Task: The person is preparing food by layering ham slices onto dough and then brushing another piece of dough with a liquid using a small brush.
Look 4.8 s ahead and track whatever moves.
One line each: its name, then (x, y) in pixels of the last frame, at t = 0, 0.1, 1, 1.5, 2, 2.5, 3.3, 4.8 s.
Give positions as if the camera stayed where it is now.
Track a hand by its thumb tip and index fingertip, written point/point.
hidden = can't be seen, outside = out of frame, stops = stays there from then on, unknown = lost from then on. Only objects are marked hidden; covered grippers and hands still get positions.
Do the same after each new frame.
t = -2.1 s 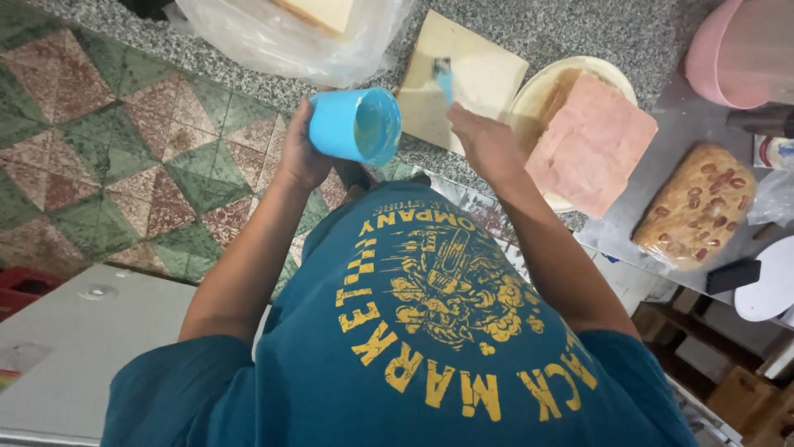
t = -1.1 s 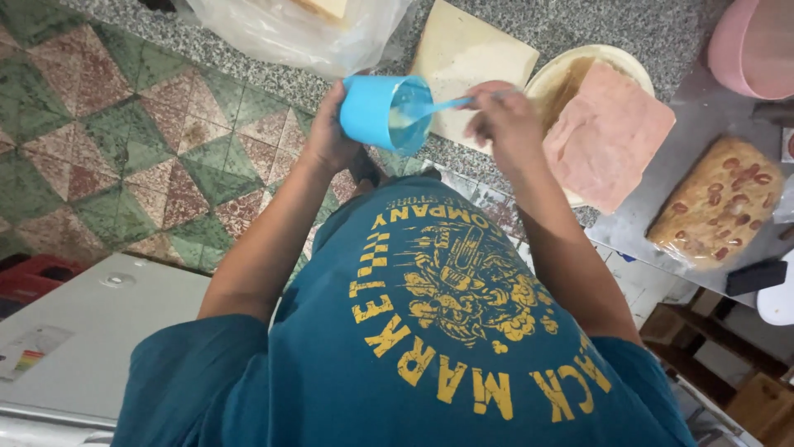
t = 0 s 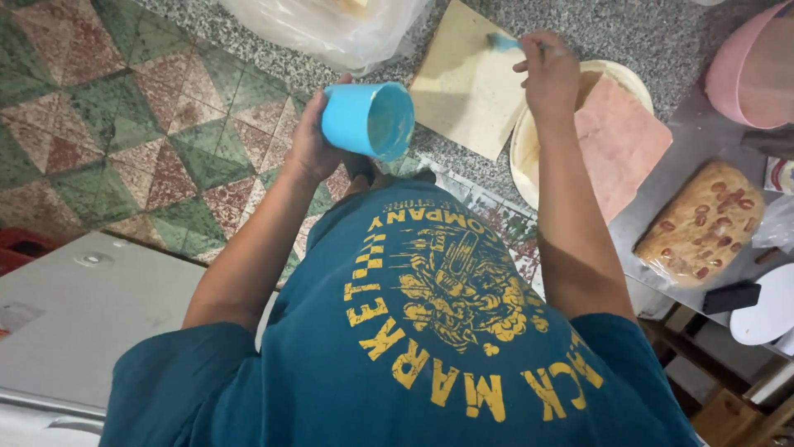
small light-blue pastry brush: (519, 45) (509, 46) (480, 39) (484, 53) (488, 60) (469, 122) (369, 140) (495, 96)
left hand: (322, 95)/(350, 79) (319, 94)/(349, 80) (307, 91)/(341, 80) (303, 91)/(336, 79) (306, 92)/(340, 80) (307, 83)/(354, 73) (331, 74)/(384, 79) (314, 88)/(357, 84)
right hand: (530, 42)/(522, 41) (519, 59)/(512, 49) (482, 65)/(481, 44) (485, 91)/(482, 68) (495, 95)/(493, 67) (484, 125)/(468, 114) (401, 148)/(371, 154) (505, 107)/(499, 93)

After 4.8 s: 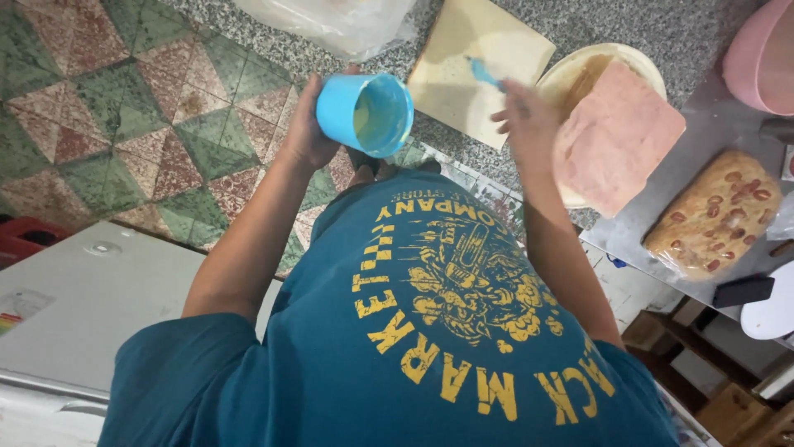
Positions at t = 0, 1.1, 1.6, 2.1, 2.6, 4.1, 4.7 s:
small light-blue pastry brush: (499, 83) (457, 100) (492, 75) (516, 66) (494, 58) (491, 106) (483, 118)
right hand: (509, 95)/(504, 80) (454, 134)/(460, 121) (516, 73)/(510, 69) (530, 79)/(522, 67) (501, 89)/(496, 68) (509, 104)/(507, 102) (501, 120)/(496, 116)

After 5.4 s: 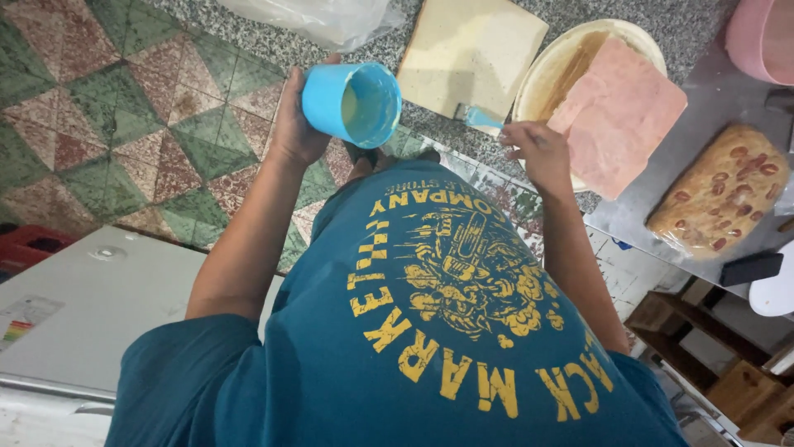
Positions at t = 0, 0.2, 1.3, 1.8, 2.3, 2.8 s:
small light-blue pastry brush: (496, 124) (495, 121) (482, 89) (479, 114) (485, 105) (461, 100)
right hand: (511, 127)/(504, 129) (488, 119)/(483, 122) (485, 87)/(480, 81) (478, 112)/(473, 108) (484, 103)/(475, 99) (466, 121)/(464, 106)

